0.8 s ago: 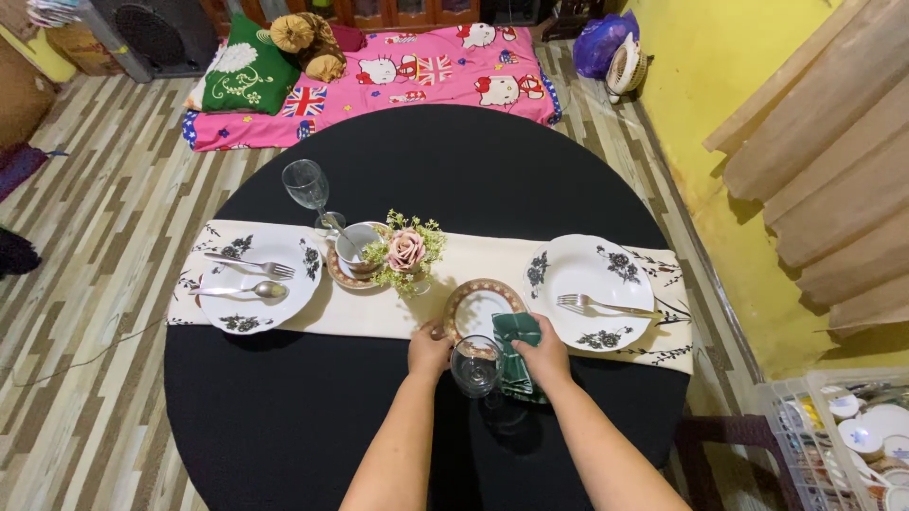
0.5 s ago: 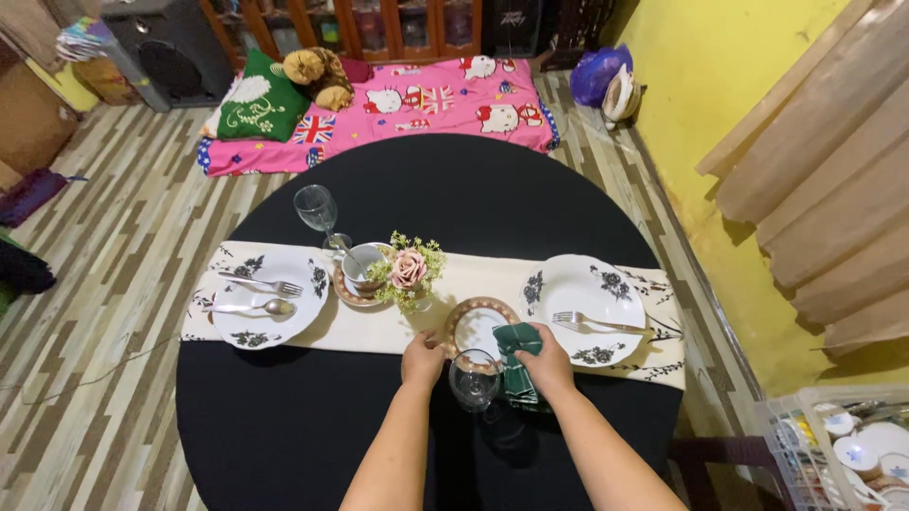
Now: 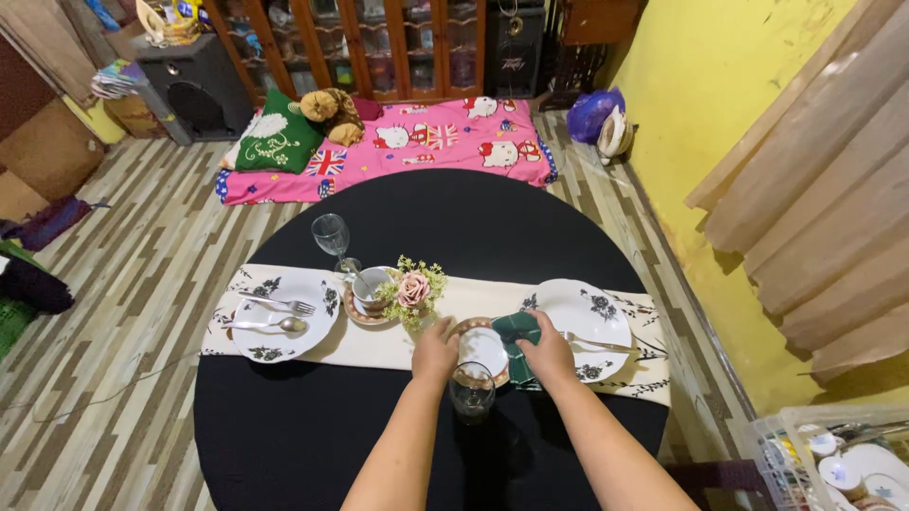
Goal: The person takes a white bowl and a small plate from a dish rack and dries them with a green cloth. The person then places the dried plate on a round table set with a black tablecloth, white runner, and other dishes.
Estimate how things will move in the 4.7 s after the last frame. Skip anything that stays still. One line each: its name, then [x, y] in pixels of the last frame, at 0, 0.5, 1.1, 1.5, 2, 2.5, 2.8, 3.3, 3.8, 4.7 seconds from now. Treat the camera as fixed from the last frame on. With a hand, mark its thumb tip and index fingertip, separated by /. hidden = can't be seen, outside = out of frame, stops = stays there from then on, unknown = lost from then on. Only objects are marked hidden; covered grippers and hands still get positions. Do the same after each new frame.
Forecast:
green cloth: [517, 345] [552, 319] [653, 361] [756, 453] [708, 510] outside outside [484, 474] [499, 463] [524, 468]
clear wine glass: [472, 395] [472, 395] [472, 395] [472, 395] [472, 395] [472, 395] [472, 395] [478, 398] [494, 395] [524, 404]
left hand: [457, 337]/[449, 322] [487, 312]/[480, 280] [591, 347]/[590, 294] [686, 431]/[695, 375] [643, 502]/[646, 444] [486, 495]/[471, 441] [455, 479]/[440, 431] [455, 453]/[450, 407] [473, 450]/[472, 401] [497, 459]/[498, 408]
right hand: [517, 345]/[525, 315] [555, 325]/[562, 285] [654, 368]/[676, 318] [759, 459]/[797, 402] outside/[738, 460] outside/[566, 477] outside/[527, 469] [482, 476]/[499, 424] [494, 463]/[512, 414] [522, 469]/[543, 422]

